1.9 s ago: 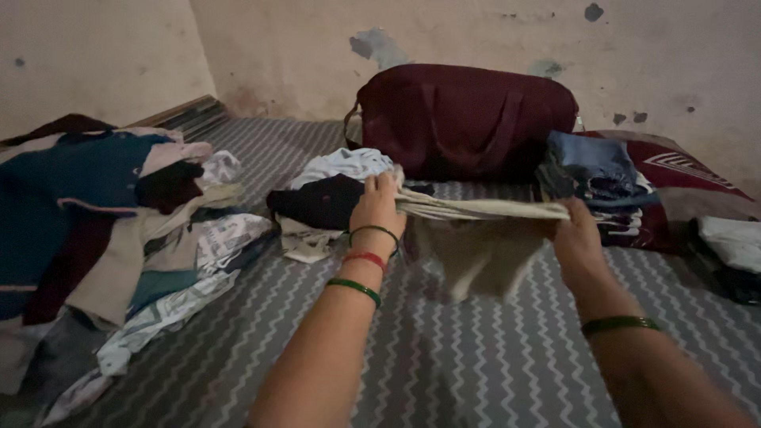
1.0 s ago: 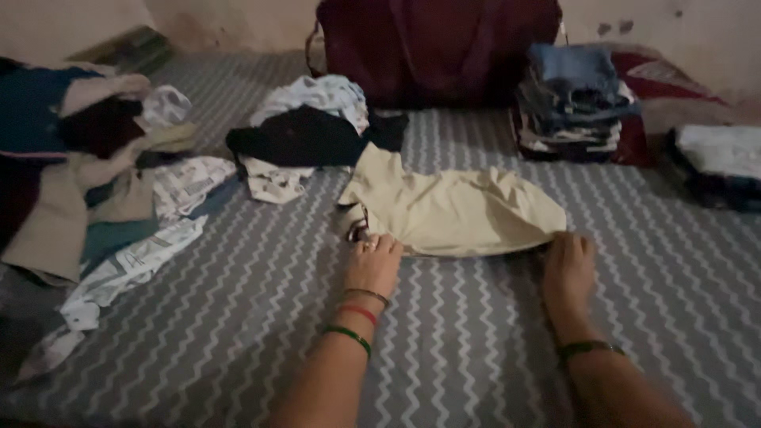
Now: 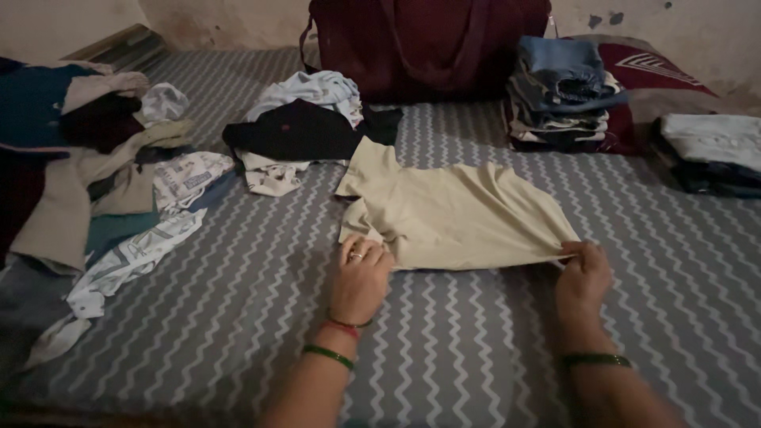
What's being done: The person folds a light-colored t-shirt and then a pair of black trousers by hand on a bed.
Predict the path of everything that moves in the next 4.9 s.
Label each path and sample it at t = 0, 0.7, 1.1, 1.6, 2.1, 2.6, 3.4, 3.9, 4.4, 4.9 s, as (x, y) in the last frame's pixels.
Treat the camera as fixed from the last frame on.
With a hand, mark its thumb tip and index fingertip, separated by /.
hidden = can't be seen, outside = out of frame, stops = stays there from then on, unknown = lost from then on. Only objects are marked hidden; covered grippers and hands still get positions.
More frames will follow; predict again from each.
cream t-shirt with striped collar: (452, 219) (449, 230) (448, 225) (450, 226) (443, 235) (430, 240) (441, 237) (446, 237) (448, 230) (457, 227)
left hand: (385, 262)/(388, 257) (344, 219)/(322, 214) (326, 239)/(312, 225) (472, 218)/(467, 207) (495, 211)/(488, 195) (497, 154)/(497, 159) (537, 173)/(537, 151) (555, 253)/(548, 222) (572, 257)/(563, 224) (546, 280)/(547, 260)
right hand: (581, 260)/(565, 251) (447, 226)/(443, 216) (419, 252)/(419, 239) (481, 238)/(483, 219) (544, 205)/(568, 194) (538, 208)/(561, 197) (563, 207)/(576, 201) (567, 214)/(580, 227) (608, 211)/(637, 187) (555, 262)/(565, 257)

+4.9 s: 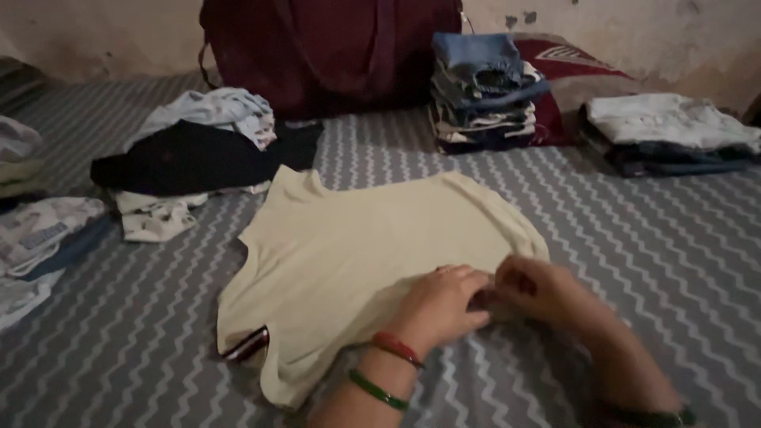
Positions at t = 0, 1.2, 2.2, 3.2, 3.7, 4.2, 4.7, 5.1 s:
cream t-shirt with striped collar: (378, 262) (383, 263) (400, 261) (387, 267) (386, 264) (398, 261) (385, 258) (384, 264)
left hand: (485, 315)/(484, 290) (470, 336)/(460, 319) (249, 229)/(242, 231) (400, 211)/(388, 196) (400, 219)/(386, 195) (381, 238)/(359, 214) (321, 283)/(287, 257) (303, 300)/(264, 274)
right hand: (495, 288)/(506, 279) (541, 301)/(536, 301) (365, 274)/(374, 239) (406, 256)/(405, 225) (422, 209)/(433, 189) (442, 222)/(468, 197) (470, 249)/(502, 220) (483, 257)/(514, 223)

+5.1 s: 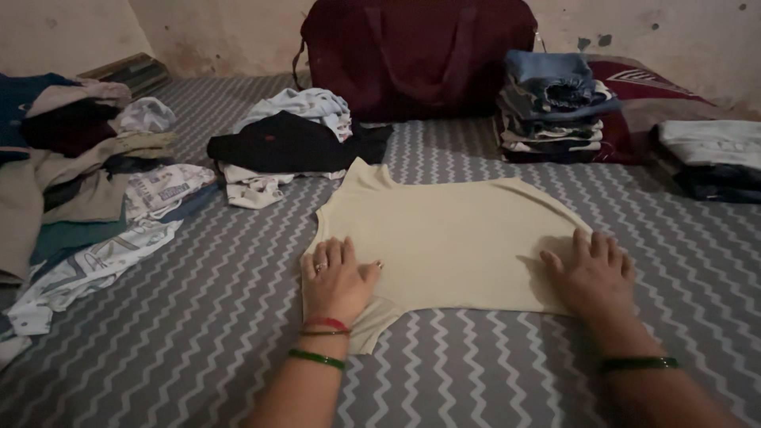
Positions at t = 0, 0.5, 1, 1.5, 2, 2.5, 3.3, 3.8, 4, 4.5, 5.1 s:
cream t-shirt with striped collar: (449, 246) (450, 246) (443, 227) (450, 223) (447, 225) (445, 222) (449, 222) (457, 221) stops
left hand: (376, 265)/(345, 238) (424, 309)/(436, 299) (385, 248)/(391, 244) (384, 223)/(387, 230) (388, 217)/(389, 214) (422, 272)/(430, 256) (327, 249)/(315, 244) (326, 251)/(314, 254) (336, 239)/(333, 227) (378, 237)/(364, 214) (385, 242)/(366, 216)
right hand: (544, 254)/(579, 227) (525, 315)/(509, 287) (574, 247)/(580, 241) (571, 235)/(576, 231) (565, 240)/(568, 234) (555, 262)/(549, 241) (389, 218)/(397, 195) (388, 236)/(389, 230) (392, 232)/(389, 229) (408, 215)/(410, 207) (404, 219)/(411, 209)

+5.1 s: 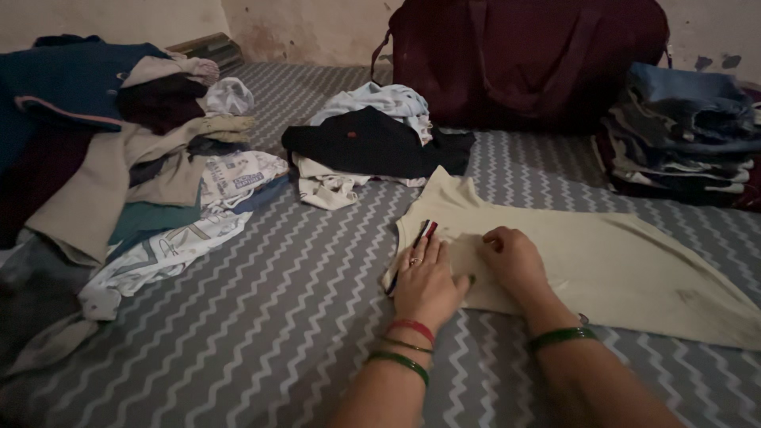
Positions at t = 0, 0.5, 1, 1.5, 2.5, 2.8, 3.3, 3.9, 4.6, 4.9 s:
cream t-shirt with striped collar: (559, 264) (562, 268) (563, 264) (568, 270) (543, 262) (556, 267) (532, 275) (526, 280) (549, 276) (550, 275)
left hand: (466, 276)/(444, 241) (451, 258)/(436, 227) (425, 232)/(438, 234) (436, 251)/(437, 245) (461, 279)/(465, 267) (472, 277)/(470, 269) (527, 253)/(527, 232) (486, 203)/(485, 203) (484, 258)/(491, 251) (488, 261)/(496, 251)
right hand: (484, 248)/(491, 237) (478, 249)/(482, 239) (496, 282)/(486, 274) (511, 263)/(499, 253) (614, 305)/(615, 282) (615, 298)/(622, 269) (621, 269)/(615, 250) (631, 231)/(633, 222) (680, 276)/(672, 265) (679, 274)/(666, 266)

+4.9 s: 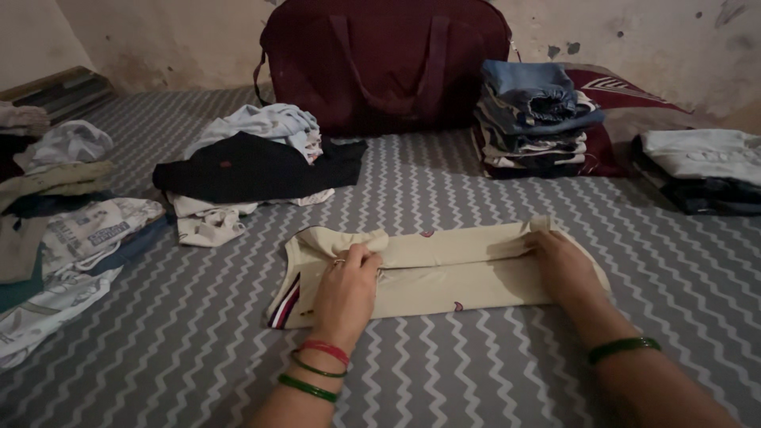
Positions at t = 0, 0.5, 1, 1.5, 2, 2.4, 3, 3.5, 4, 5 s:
cream t-shirt with striped collar: (434, 272) (431, 273) (435, 274) (437, 277) (424, 283) (419, 283) (438, 274) (448, 273) stops
left hand: (371, 272)/(378, 261) (374, 271)/(377, 262) (419, 297)/(411, 271) (417, 288)/(413, 272) (502, 241)/(520, 230) (534, 252)/(535, 228) (379, 241)/(379, 231) (310, 245)/(307, 240) (310, 250)/(306, 227) (301, 258)/(303, 234)
right hand: (539, 248)/(530, 242) (536, 246)/(527, 241) (491, 257)/(499, 224) (559, 238)/(558, 226) (560, 246)/(555, 238) (549, 243)/(542, 216) (515, 246)/(526, 222) (372, 266)/(379, 237) (382, 255)/(388, 240) (384, 253)/(377, 246)

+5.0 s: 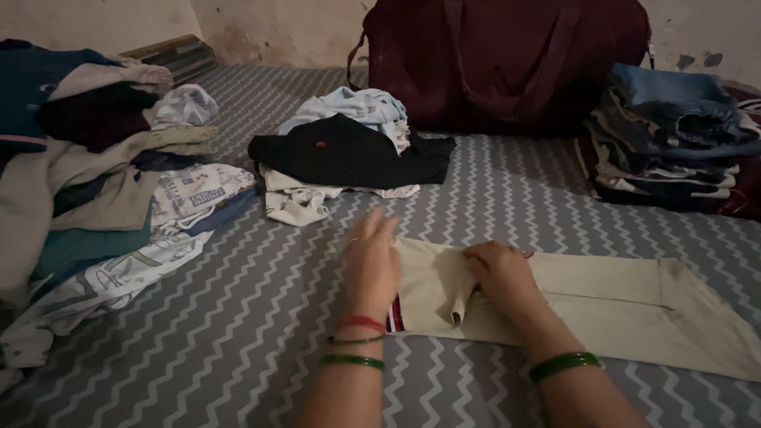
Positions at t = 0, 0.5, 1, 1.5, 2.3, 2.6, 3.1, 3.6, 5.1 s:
cream t-shirt with striped collar: (547, 304) (546, 302) (549, 303) (551, 303) (547, 301) (544, 300) (536, 298) (531, 299) (491, 279)
left hand: (387, 251)/(393, 227) (409, 258)/(398, 232) (384, 246)/(389, 230) (385, 254)/(383, 236) (373, 234)/(380, 223) (362, 236)/(371, 234) (480, 277)/(474, 244) (496, 289)/(476, 254) (509, 227)/(538, 212)
right hand: (474, 262)/(467, 253) (471, 262)/(471, 244) (453, 272)/(445, 264) (448, 294)/(445, 296) (468, 263)/(464, 253) (466, 262)/(464, 253) (490, 267)/(497, 238) (651, 293)/(681, 274) (659, 250)/(630, 234)

